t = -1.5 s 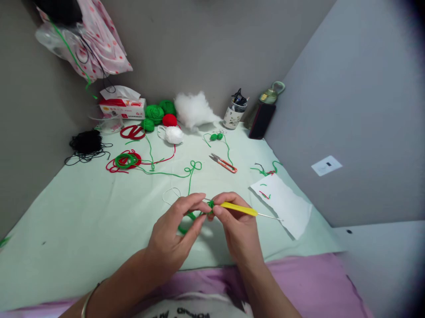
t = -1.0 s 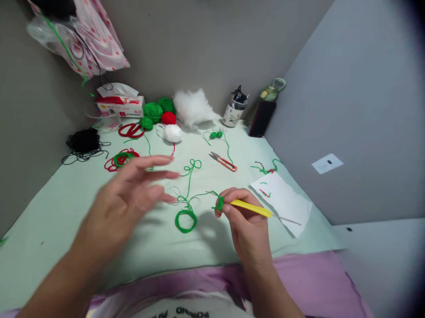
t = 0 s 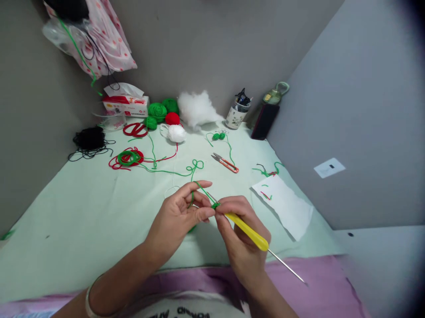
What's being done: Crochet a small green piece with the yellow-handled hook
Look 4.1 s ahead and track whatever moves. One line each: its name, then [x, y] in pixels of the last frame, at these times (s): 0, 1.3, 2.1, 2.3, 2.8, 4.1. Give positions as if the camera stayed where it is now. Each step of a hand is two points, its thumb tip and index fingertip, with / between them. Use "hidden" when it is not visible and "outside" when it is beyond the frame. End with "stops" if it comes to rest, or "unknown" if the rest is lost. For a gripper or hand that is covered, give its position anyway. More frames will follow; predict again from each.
yellow-handled crochet hook: [248, 231] [240, 208] [245, 232] [247, 214] [237, 244] [251, 210]
left hand: [221, 206]/[212, 185] [214, 197]/[211, 185] [216, 199]/[208, 179] [216, 205]/[207, 179] [216, 201]/[210, 182] [219, 204]/[217, 188]
right hand: [217, 213]/[215, 214] [216, 202]/[217, 201] [222, 210]/[215, 202] [223, 207]/[217, 204] [217, 217]/[208, 207] [227, 203]/[221, 200]

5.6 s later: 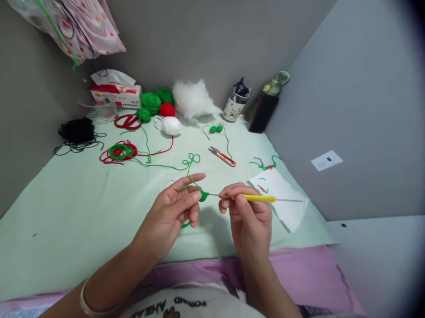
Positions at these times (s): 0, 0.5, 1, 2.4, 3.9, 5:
yellow-handled crochet hook: [256, 198] [236, 233] [250, 206] [263, 224] [229, 257] [248, 202]
small green crochet piece: [203, 195] [205, 199] [211, 201] stops
left hand: [207, 190]/[206, 176] [215, 196]/[212, 179] [214, 198]/[213, 183] [210, 201]/[203, 179] [215, 200]/[208, 181] [214, 199]/[213, 186]
right hand: [237, 195]/[228, 197] [216, 205]/[205, 199] [224, 198]/[217, 196] [231, 210]/[219, 208] [209, 217]/[199, 209] [227, 196]/[219, 195]

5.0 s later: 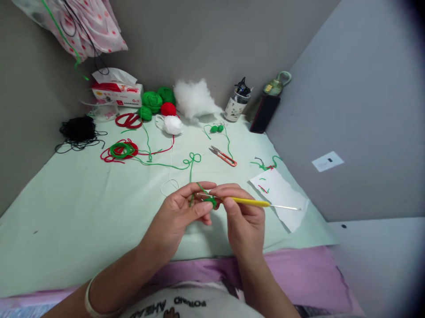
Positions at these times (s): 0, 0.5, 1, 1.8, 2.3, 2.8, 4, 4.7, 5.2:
yellow-handled crochet hook: [250, 201] [251, 192] [232, 251] [265, 210] [252, 194] [260, 203] [260, 202] [248, 229] [230, 241]
small green crochet piece: [211, 202] [210, 203] [208, 202] [203, 195] [211, 201] [207, 203] [208, 202] [207, 200] [205, 200]
right hand: [228, 195]/[220, 194] [237, 190]/[226, 195] [212, 215]/[201, 207] [231, 201]/[223, 198] [234, 192]/[224, 193] [239, 198]/[225, 198] [238, 198]/[226, 200] [224, 210]/[211, 205] [216, 210]/[205, 202]

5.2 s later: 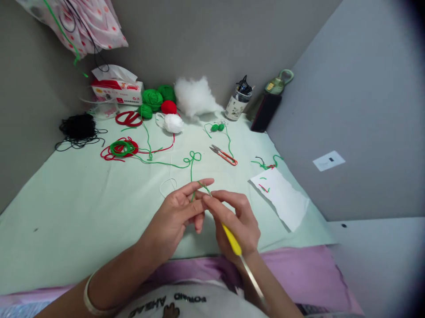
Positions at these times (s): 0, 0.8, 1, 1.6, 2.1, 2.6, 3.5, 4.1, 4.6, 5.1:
yellow-handled crochet hook: [232, 239] [254, 190] [260, 201] [264, 203] [266, 214] [253, 197] [262, 210] [255, 203] [259, 199] [254, 194]
right hand: [217, 208]/[206, 200] [240, 188]/[228, 193] [238, 197]/[226, 198] [237, 199]/[225, 199] [230, 202]/[221, 199] [230, 194]/[223, 193] [236, 201]/[224, 201] [234, 197]/[224, 197] [232, 195]/[222, 195] [239, 192]/[226, 194]

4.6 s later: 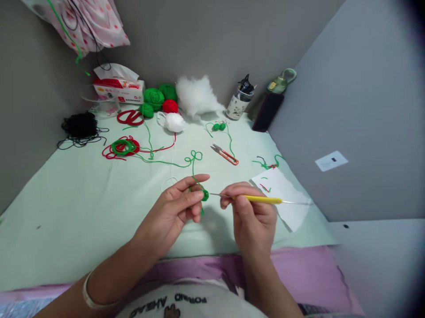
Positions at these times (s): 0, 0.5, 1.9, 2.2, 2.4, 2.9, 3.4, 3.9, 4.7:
yellow-handled crochet hook: [260, 199] [256, 194] [266, 206] [254, 200] [256, 191] [261, 231] [265, 217] [249, 225] [260, 203]
small green crochet piece: [205, 194] [209, 200] [205, 194] [211, 200] stops
left hand: [209, 192]/[211, 179] [211, 194]/[212, 184] [210, 192]/[213, 182] [216, 197]/[218, 185] [214, 197]/[215, 185] [210, 199]/[208, 179] [211, 193]/[214, 180] [213, 194]/[215, 184] [210, 197]/[212, 185]
right hand: [233, 195]/[223, 194] [240, 191]/[227, 194] [235, 199]/[226, 196] [229, 194]/[220, 192] [241, 190]/[227, 194] [229, 215]/[218, 209] [233, 206]/[221, 200] [223, 207]/[214, 198] [238, 199]/[224, 198]

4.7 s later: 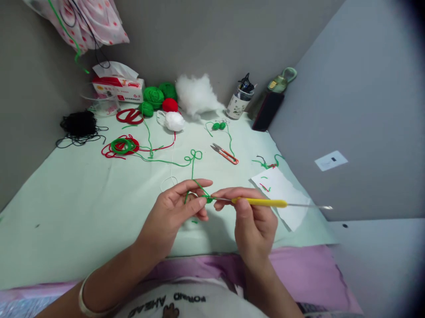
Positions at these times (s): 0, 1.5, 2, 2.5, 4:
yellow-handled crochet hook: [260, 202] [256, 197] [262, 205] [267, 209] [246, 239]
right hand: [238, 198]/[224, 197] [232, 192]/[223, 192] [239, 200]/[225, 197] [236, 200]/[225, 198] [219, 217]/[207, 207]

